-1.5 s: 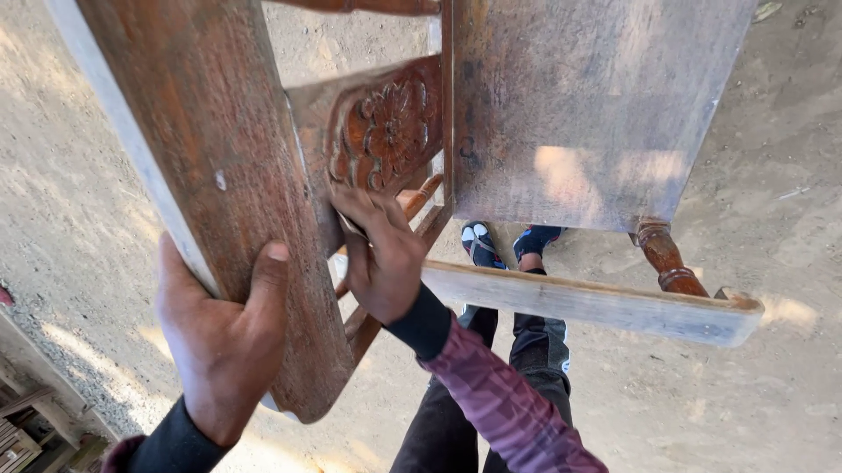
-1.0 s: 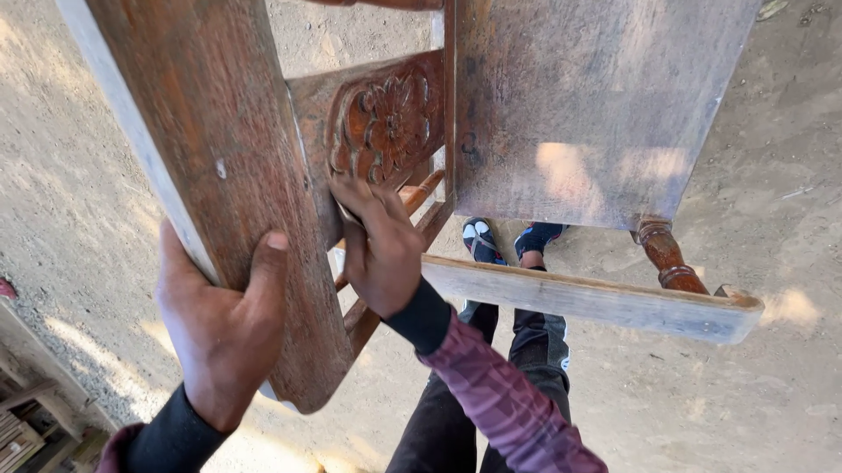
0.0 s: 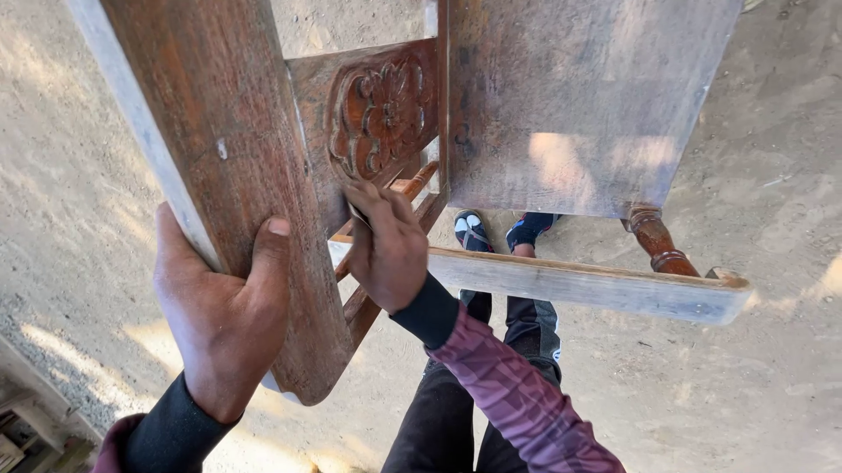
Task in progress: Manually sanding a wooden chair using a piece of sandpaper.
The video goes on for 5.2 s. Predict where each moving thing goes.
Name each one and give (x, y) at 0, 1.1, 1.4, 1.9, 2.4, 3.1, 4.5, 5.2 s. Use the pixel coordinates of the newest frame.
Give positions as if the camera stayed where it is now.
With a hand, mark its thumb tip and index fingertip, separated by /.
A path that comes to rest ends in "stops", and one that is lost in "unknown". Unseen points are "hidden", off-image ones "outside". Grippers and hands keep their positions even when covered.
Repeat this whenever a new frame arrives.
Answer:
wooden armchair: (447, 124) (448, 114) (448, 109) (447, 112) (446, 123) (403, 257) (506, 178) (379, 228)
piece of sandpaper: (355, 208) (373, 214) (368, 208) (361, 208) (362, 207) (648, 295) (778, 263) (605, 287)
left hand: (278, 231)/(230, 196) (285, 230)/(233, 193) (284, 231)/(234, 193) (282, 230)/(233, 196) (281, 230)/(237, 203) (258, 244)/(216, 249) (267, 322)/(267, 352) (297, 349)/(280, 352)
right hand: (356, 216)/(350, 192) (378, 221)/(367, 200) (378, 222)/(364, 201) (360, 212)/(349, 179) (359, 208)/(348, 179) (671, 291)/(668, 268) (800, 246)/(793, 231) (612, 276)/(608, 258)

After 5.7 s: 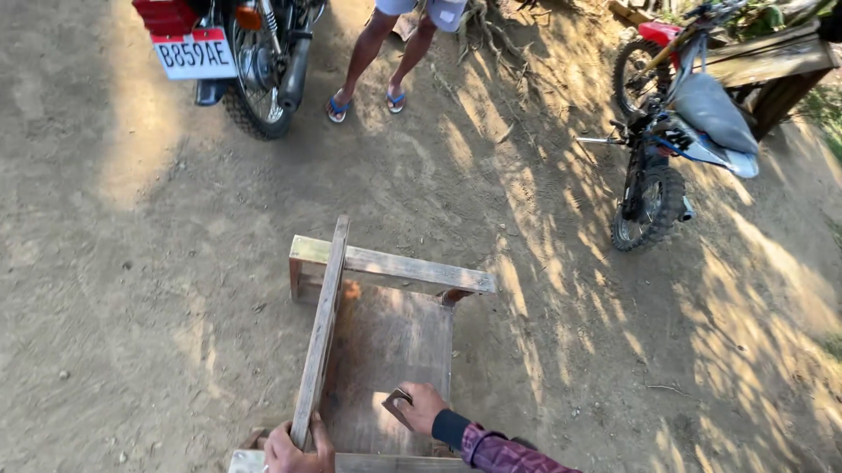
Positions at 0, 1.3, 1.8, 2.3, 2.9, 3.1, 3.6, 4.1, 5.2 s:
wooden armchair: (368, 355) (375, 308) (371, 327) (363, 326) (371, 319) stops
piece of sandpaper: (397, 405) (354, 359) (349, 342) (343, 356) (347, 344) (349, 356) (349, 350) (353, 340) (356, 349)
left hand: (316, 418)/(297, 430) (309, 415)/(291, 430) (306, 420)/(297, 446) (313, 414)/(296, 443) (309, 420)/(295, 443) (311, 419)/(294, 443) (310, 420)/(294, 447) (311, 407)/(301, 425) (316, 395)/(302, 404)
right hand: (406, 404)/(401, 402) (352, 363)/(347, 353) (350, 349)/(345, 334) (343, 367)/(339, 347) (347, 355)/(344, 334) (348, 362)/(344, 342) (349, 358)/(346, 335) (349, 343)/(345, 330) (349, 349)/(347, 333)

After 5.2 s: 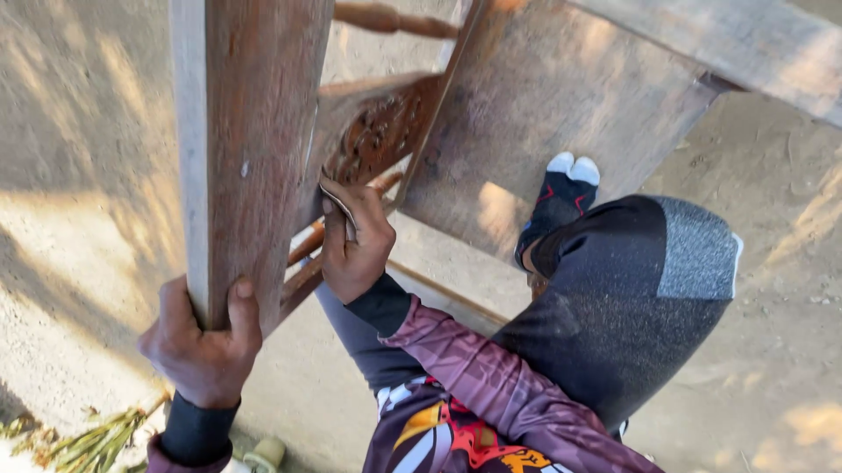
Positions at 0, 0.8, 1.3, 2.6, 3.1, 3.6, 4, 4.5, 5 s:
wooden armchair: (432, 125) (429, 118) (425, 126) (426, 131) (421, 122) (419, 138) (416, 137) (418, 145) (415, 146)
piece of sandpaper: (339, 210) (338, 193) (332, 202) (332, 207) (329, 209) (332, 218) (330, 206) (344, 211) (351, 204)
right hand: (331, 202)/(323, 176) (329, 190)/(324, 167) (334, 205)/(325, 177) (332, 213)/(327, 180) (334, 216)/(322, 179) (334, 216)/(327, 188) (337, 215)/(329, 190) (347, 216)/(335, 198) (350, 209)/(340, 193)

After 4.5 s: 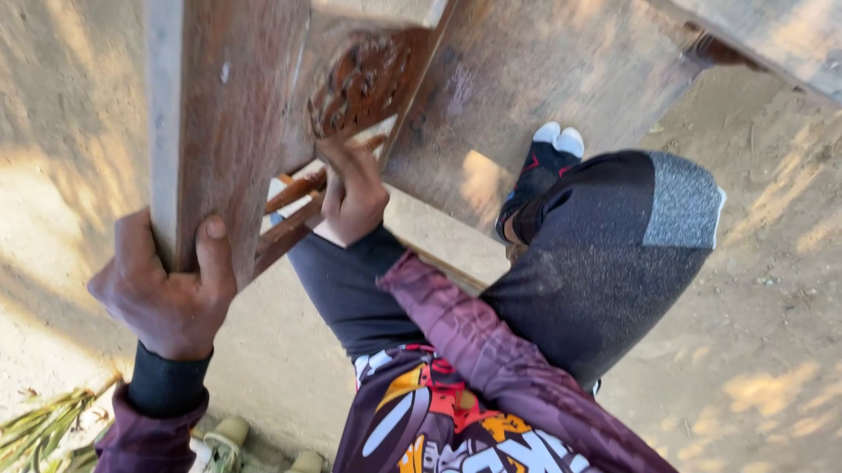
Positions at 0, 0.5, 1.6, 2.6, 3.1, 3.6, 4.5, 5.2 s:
wooden armchair: (414, 92) (410, 93) (405, 102) (401, 104) (377, 124) (363, 137) (385, 119) (395, 114)
piece of sandpaper: (330, 164) (337, 159) (327, 171) (349, 154) (337, 165) (343, 162) (338, 166) (325, 176)
left hand: (211, 219)/(175, 232) (209, 219)/(171, 223) (207, 223)/(175, 230) (205, 222)/(172, 219) (206, 222)/(172, 219) (207, 218)/(176, 215) (209, 217)/(177, 219) (205, 223)/(174, 225)
right hand: (332, 171)/(322, 148) (335, 166)/(326, 145) (332, 173)/(321, 149) (343, 157)/(337, 145) (337, 164)/(329, 146) (336, 157)/(330, 144) (335, 164)/(327, 150) (340, 167)/(325, 150)

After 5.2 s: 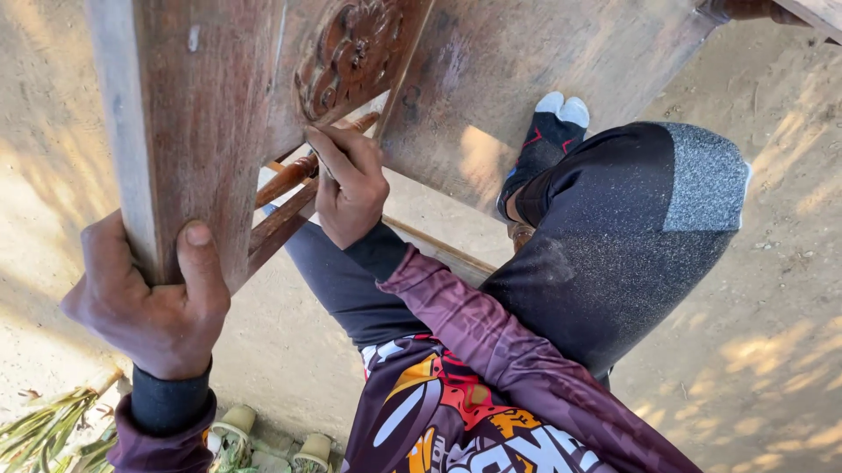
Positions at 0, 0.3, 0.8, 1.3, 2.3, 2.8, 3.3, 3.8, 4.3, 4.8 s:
wooden armchair: (399, 81) (406, 80) (413, 73) (410, 72) (405, 79) (407, 82) (413, 81) (417, 83) (396, 39) (389, 14)
piece of sandpaper: (320, 155) (342, 139) (345, 137) (341, 132) (342, 133) (341, 137) (345, 133) (340, 137) (328, 149) (351, 125)
right hand: (335, 145)/(319, 126) (330, 140)/(319, 122) (331, 135)/(321, 122) (326, 144)/(321, 126) (332, 143)/(323, 122) (327, 147)/(319, 128) (330, 148)/(321, 127) (326, 141)/(323, 122) (327, 140)/(317, 115) (330, 127)/(327, 106)

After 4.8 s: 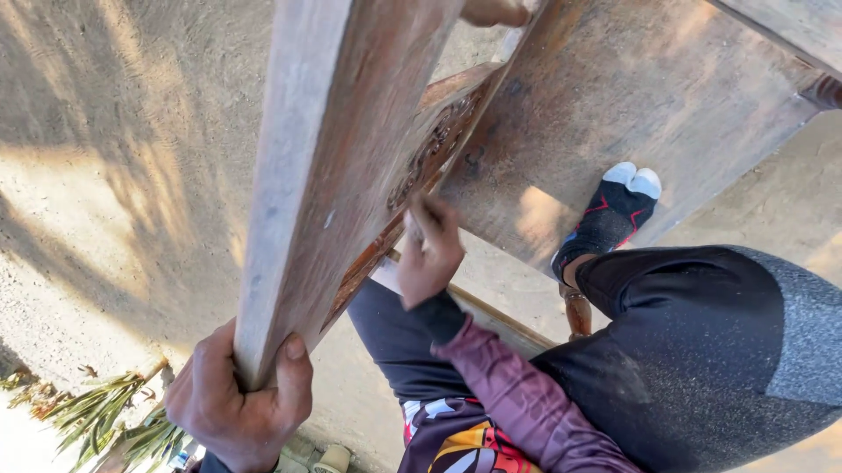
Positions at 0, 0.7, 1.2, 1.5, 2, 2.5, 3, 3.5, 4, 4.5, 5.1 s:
wooden armchair: (474, 131) (481, 147) (470, 160) (475, 171) (477, 176) (482, 170) (484, 172) (489, 170) (492, 169) (517, 153) (607, 85)
piece of sandpaper: (422, 219) (420, 214) (424, 206) (429, 208) (430, 205) (427, 206) (421, 213) (409, 229) (423, 208) (467, 183) (479, 184)
left hand: (280, 335)/(247, 328) (276, 337)/(239, 342) (274, 333)/(232, 340) (275, 331)/(232, 340) (275, 332)/(232, 340) (273, 331)/(233, 338) (275, 330)/(235, 339) (272, 330)/(234, 338) (278, 328)/(238, 336) (274, 327)/(237, 336) (263, 345)/(232, 334)
right hand: (401, 219)/(402, 203) (399, 224)/(398, 213) (405, 210)/(405, 202) (417, 204)/(417, 190) (415, 213)/(410, 200) (408, 214)/(408, 200) (412, 219)/(407, 204) (407, 226)/(404, 210) (417, 211)/(420, 190) (457, 188)/(467, 160) (481, 176)/(486, 150)

